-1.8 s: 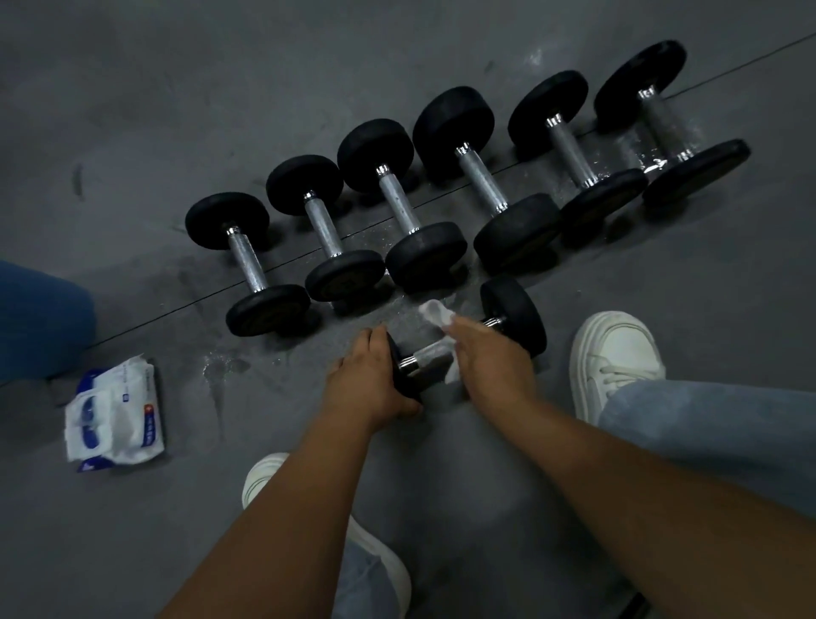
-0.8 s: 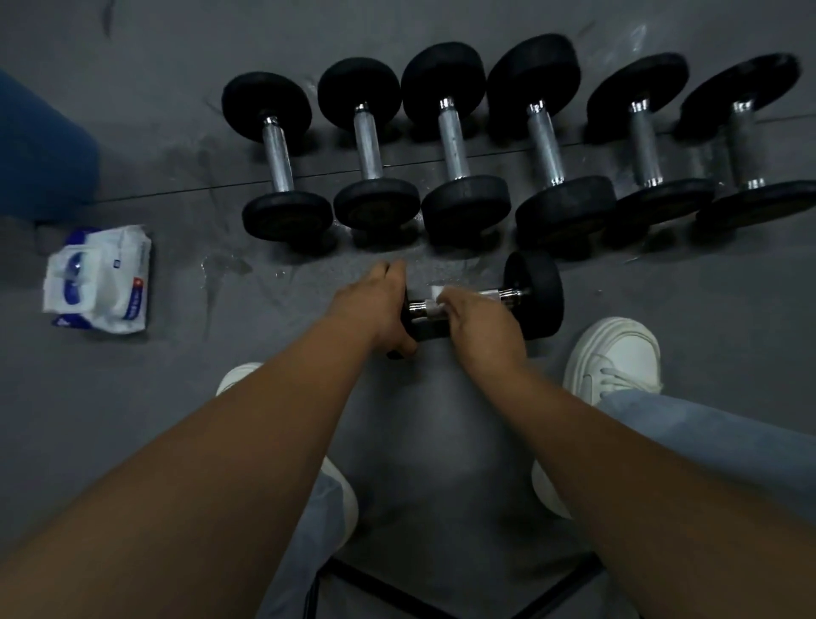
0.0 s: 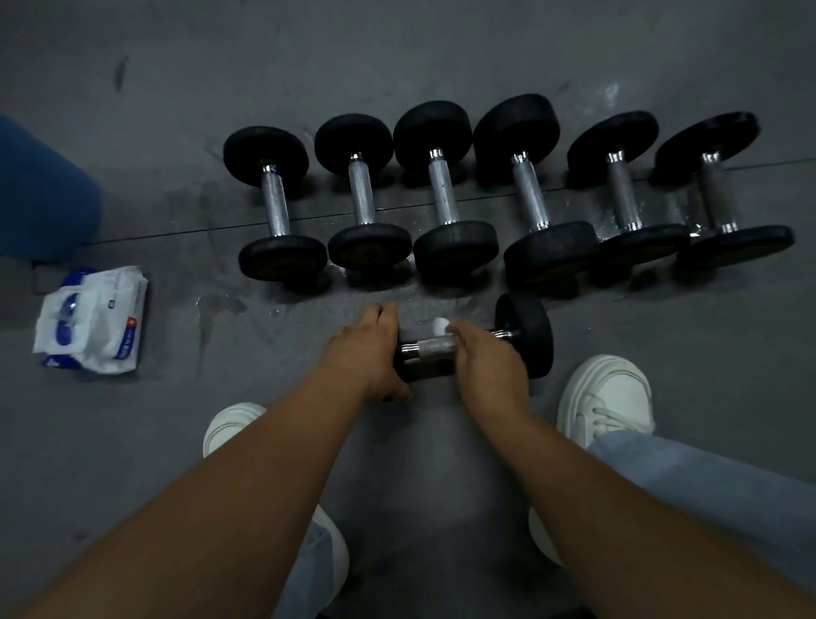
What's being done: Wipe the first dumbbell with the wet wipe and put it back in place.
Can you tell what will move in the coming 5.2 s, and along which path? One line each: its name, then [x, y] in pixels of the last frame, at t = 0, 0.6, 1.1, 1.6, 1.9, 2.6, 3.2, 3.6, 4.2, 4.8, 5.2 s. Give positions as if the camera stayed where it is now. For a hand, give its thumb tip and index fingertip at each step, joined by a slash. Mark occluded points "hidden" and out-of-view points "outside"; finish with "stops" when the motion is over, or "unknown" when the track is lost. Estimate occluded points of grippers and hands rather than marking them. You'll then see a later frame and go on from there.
white wet wipe: [442, 329] [450, 337] [452, 330] [456, 330] [442, 333] [452, 329] [449, 348] [456, 339] [436, 325] [482, 328] [447, 328]
right hand: [451, 338]/[444, 327] [454, 339]/[447, 331] [454, 341]/[447, 329] [459, 344]/[448, 334] [442, 349]/[438, 341] [453, 344]/[446, 329] [468, 359]/[455, 345] [435, 361]/[432, 354] [437, 352]/[422, 341] [425, 351]/[438, 354] [423, 356]/[426, 343]

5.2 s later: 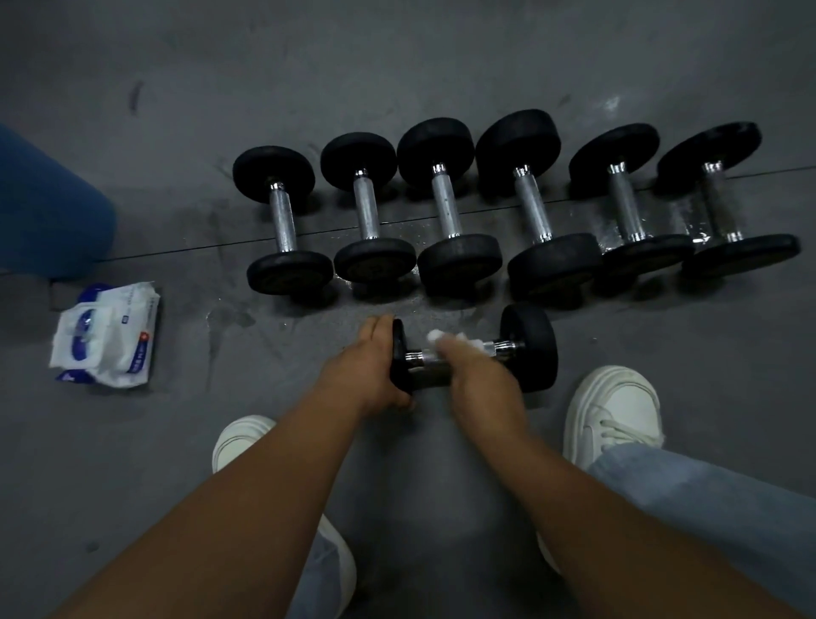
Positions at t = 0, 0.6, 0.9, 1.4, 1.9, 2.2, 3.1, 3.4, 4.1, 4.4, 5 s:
white wet wipe: [451, 341] [462, 345] [443, 370] [449, 349] [429, 335] [440, 338] [457, 331] [465, 333] [481, 328] [460, 333] [466, 336]
left hand: [411, 408]/[390, 315] [412, 408]/[389, 314] [411, 418]/[396, 345] [414, 417]/[391, 311] [408, 399]/[394, 306] [408, 403]/[393, 305] [405, 402]/[393, 302] [407, 403]/[395, 303] [405, 404]/[393, 305] [405, 402]/[393, 304] [412, 391]/[384, 315]
right hand: [428, 369]/[430, 355] [459, 368]/[443, 338] [458, 378]/[448, 366] [458, 358]/[451, 336] [422, 364]/[420, 358] [443, 353]/[446, 355] [460, 332]/[457, 333] [466, 336]/[476, 333] [464, 377]/[468, 336] [456, 372]/[456, 335] [455, 371]/[451, 352]

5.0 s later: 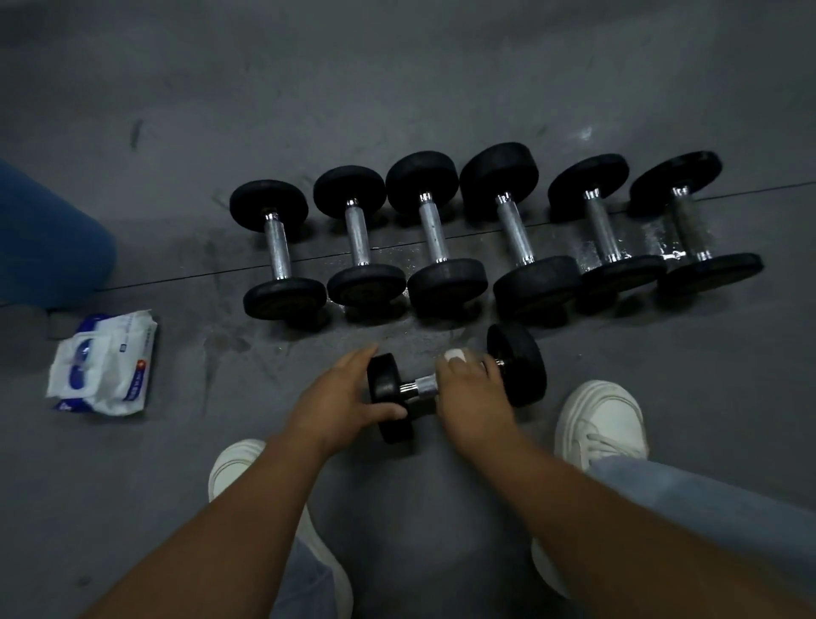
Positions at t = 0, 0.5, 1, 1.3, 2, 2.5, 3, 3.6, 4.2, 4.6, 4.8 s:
black dumbbell with chrome handle: [453, 379] [450, 369] [449, 370] [453, 382] [453, 371] [453, 370] [458, 397] [462, 387] [460, 384] [460, 390] [459, 382]
white wet wipe: [455, 356] [463, 342] [436, 355] [427, 379] [423, 367] [419, 367] [442, 392] [463, 372] [437, 366] [438, 390] [442, 384]
left hand: [403, 411]/[375, 338] [403, 425]/[383, 333] [404, 421]/[385, 330] [402, 430]/[392, 343] [401, 418]/[384, 330] [402, 415]/[384, 329] [405, 441]/[390, 375] [412, 430]/[400, 338] [413, 423]/[403, 332] [404, 435]/[407, 340] [407, 430]/[401, 348]
right hand: [445, 390]/[441, 371] [452, 374]/[443, 352] [424, 378]/[424, 357] [432, 406]/[430, 389] [421, 390]/[418, 370] [418, 392]/[413, 373] [451, 420]/[448, 390] [451, 423]/[453, 372] [419, 423]/[425, 365] [454, 402]/[442, 390] [460, 405]/[444, 383]

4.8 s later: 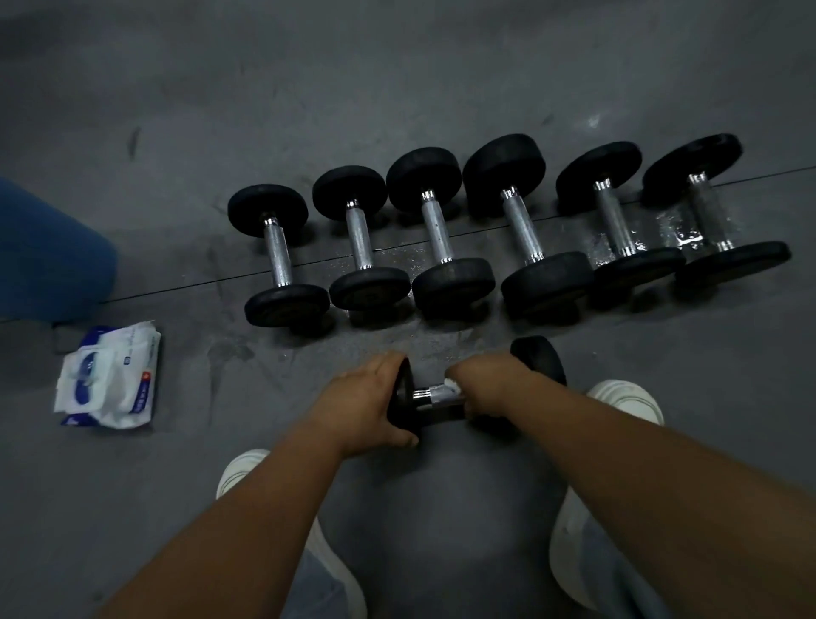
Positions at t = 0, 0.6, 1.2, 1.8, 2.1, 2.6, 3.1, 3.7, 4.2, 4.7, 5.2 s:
black dumbbell with chrome handle: [468, 387] [467, 371] [470, 378] [469, 378] [469, 374] [468, 374] [467, 375] [482, 398] [480, 391] [471, 391] [472, 380]
white wet wipe: [450, 388] [426, 362] [453, 365] [466, 354] [454, 369] [456, 367] [445, 365] [454, 393] [455, 369] [458, 392] [442, 366]
left hand: [416, 439]/[406, 353] [414, 417]/[407, 327] [415, 429]/[410, 336] [422, 437]/[404, 335] [423, 436]/[405, 337] [422, 434]/[405, 335] [421, 436]/[406, 336] [434, 449]/[409, 344] [431, 438]/[411, 342] [429, 443]/[415, 346] [437, 431]/[413, 344]
right hand: [470, 410]/[453, 387] [429, 430]/[430, 366] [472, 381]/[462, 364] [465, 376]/[463, 372] [456, 373]/[455, 352] [469, 370]/[458, 364] [444, 397]/[439, 370] [468, 407]/[463, 385] [447, 419]/[444, 377] [476, 408]/[460, 395] [450, 389]/[434, 383]

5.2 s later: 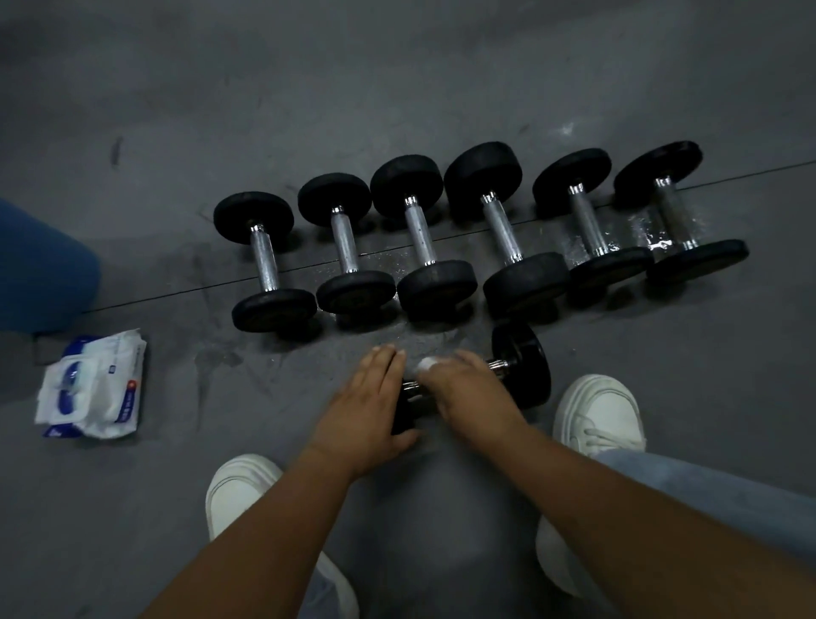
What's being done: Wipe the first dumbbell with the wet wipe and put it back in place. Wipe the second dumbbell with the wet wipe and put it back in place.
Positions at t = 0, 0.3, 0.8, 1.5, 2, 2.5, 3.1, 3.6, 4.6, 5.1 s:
black dumbbell with chrome handle: [456, 378] [455, 374] [457, 372] [465, 368] [446, 354] [456, 339] [446, 333] [361, 357] [228, 372] [86, 273]
white wet wipe: [427, 365] [427, 349] [430, 356] [445, 356] [477, 319] [519, 321] [512, 321] [433, 312] hidden hidden
left hand: [424, 428]/[399, 344] [408, 430]/[391, 333] [410, 434]/[381, 341] [421, 425]/[385, 336] [429, 417]/[414, 296] [488, 397]/[469, 273] [486, 390]/[488, 272] [374, 413]/[361, 284] [204, 420]/[189, 300] [86, 297]/[30, 193]
right hand: [436, 387]/[420, 383] [436, 382]/[421, 369] [424, 417]/[405, 383] [458, 371]/[446, 359] [493, 318]/[487, 321] [535, 321]/[534, 319] [513, 339]/[521, 335] [446, 331]/[436, 309] [268, 346]/[266, 347] [148, 234]/[132, 231]

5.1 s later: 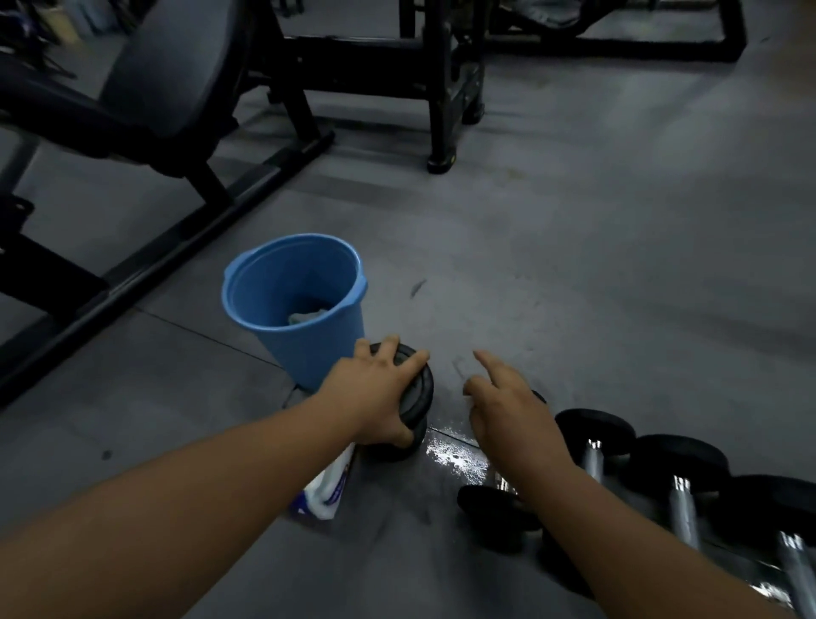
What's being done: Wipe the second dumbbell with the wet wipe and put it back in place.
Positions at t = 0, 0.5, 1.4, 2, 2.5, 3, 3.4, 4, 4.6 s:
black dumbbell with chrome handle: [398, 396] [416, 405] [408, 407] stops
small black dumbbell with chrome handle: [501, 485] [501, 485] [499, 459] [442, 584] outside outside outside stops
left hand: [413, 435]/[428, 345] [431, 435]/[448, 349] [468, 511]/[479, 512] [370, 585]/[392, 594] outside outside outside outside outside
right hand: [482, 413]/[474, 406] [495, 416]/[489, 406] [520, 467]/[505, 451] [450, 608]/[449, 591] outside outside outside outside outside

